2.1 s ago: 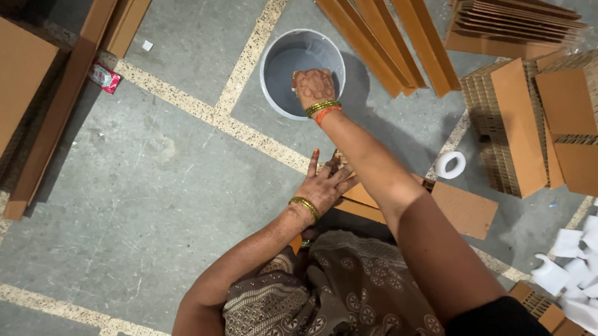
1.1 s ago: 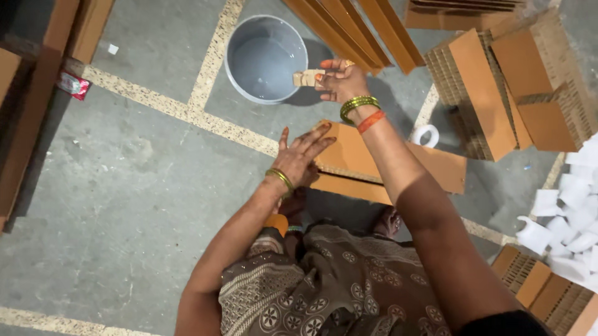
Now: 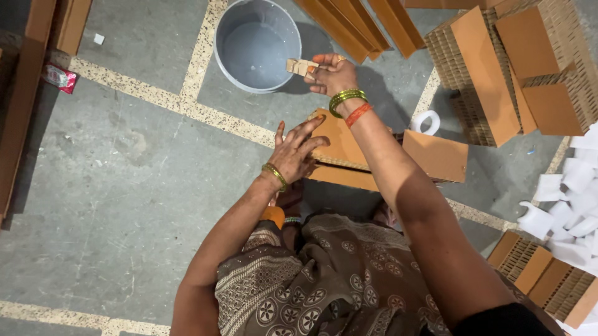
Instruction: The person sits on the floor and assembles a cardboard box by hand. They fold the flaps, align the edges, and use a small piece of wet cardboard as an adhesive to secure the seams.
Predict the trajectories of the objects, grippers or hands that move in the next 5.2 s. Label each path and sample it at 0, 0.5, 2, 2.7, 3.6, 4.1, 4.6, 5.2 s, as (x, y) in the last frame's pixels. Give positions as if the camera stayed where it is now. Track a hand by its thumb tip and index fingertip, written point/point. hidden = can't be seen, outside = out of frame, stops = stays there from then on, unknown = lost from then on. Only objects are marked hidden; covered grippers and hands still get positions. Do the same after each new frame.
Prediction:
small cardboard glue applicator piece: (301, 67) (323, 87) (325, 169) (322, 168) (350, 176) (352, 180) (352, 182) (352, 186)
notched orange honeycomb cardboard assembly: (385, 153) (385, 153) (381, 161) (386, 162) (390, 168) (385, 169) stops
left hand: (311, 164)/(325, 144) (311, 172)/(328, 142) (307, 170)/(327, 137) (310, 178)/(329, 139) (311, 176)/(330, 142) (303, 172)/(325, 147) (298, 169)/(324, 149) (297, 169)/(322, 151)
right hand: (313, 69)/(316, 60) (339, 92)/(338, 81) (329, 177)/(324, 167) (344, 170)/(335, 170) (372, 187)/(363, 188) (369, 181)/(370, 188) (304, 189)/(304, 180) (355, 193)/(361, 196)

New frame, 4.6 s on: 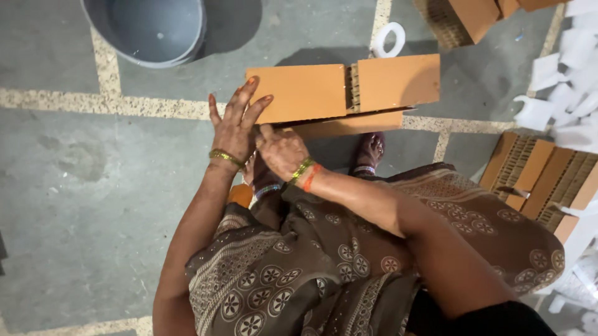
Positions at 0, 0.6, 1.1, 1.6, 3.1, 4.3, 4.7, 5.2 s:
small cardboard glue applicator piece: (323, 126) (327, 128) (342, 122) (317, 128) (320, 124) (314, 127) (444, 100) (430, 104)
notched orange honeycomb cardboard assembly: (341, 95) (341, 98) (341, 96) (340, 96) (338, 96) (325, 96) stops
left hand: (255, 129)/(270, 97) (254, 129)/(270, 101) (256, 131)/(270, 100) (252, 130)/(268, 97) (257, 132)/(268, 98) (247, 135)/(255, 98) (249, 141)/(254, 95) (250, 144)/(253, 95)
right hand: (273, 147)/(270, 138) (331, 134)/(339, 135) (348, 126)/(353, 120) (324, 138)/(319, 126) (329, 126)/(318, 134) (320, 135)/(320, 125) (431, 106)/(432, 101) (429, 102)/(431, 95)

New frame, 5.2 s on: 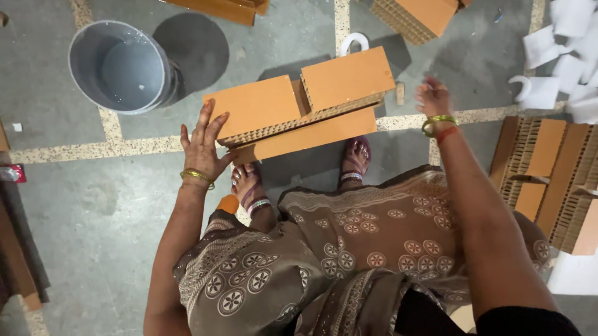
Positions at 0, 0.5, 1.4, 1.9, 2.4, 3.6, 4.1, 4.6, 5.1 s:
notched orange honeycomb cardboard assembly: (299, 105) (299, 104) (304, 119) (304, 125) (299, 122) (300, 122) stops
left hand: (236, 160)/(226, 115) (237, 156)/(207, 107) (236, 150)/(205, 113) (238, 155)/(206, 121) (235, 153)/(199, 121) (245, 182)/(221, 150) (253, 184)/(229, 144) (270, 165)/(245, 121) (270, 174)/(253, 134)
right hand: (421, 87)/(424, 79) (396, 77)/(386, 83) (386, 101)/(384, 106) (370, 124)/(391, 87) (305, 135)/(319, 63) (274, 144)/(274, 76) (275, 142)/(274, 75) (276, 142)/(274, 76) (275, 137)/(274, 72)

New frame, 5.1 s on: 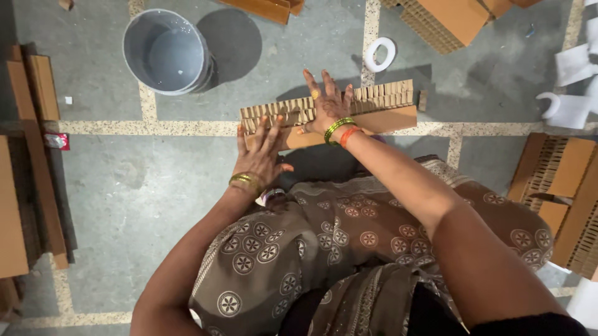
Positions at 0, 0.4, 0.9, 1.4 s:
left hand: (292, 167)/(281, 128) (282, 161)/(276, 126) (267, 161)/(268, 132) (259, 162)/(260, 134)
right hand: (302, 133)/(308, 69) (301, 134)/(306, 70) (306, 132)/(312, 70) (357, 126)/(380, 72)

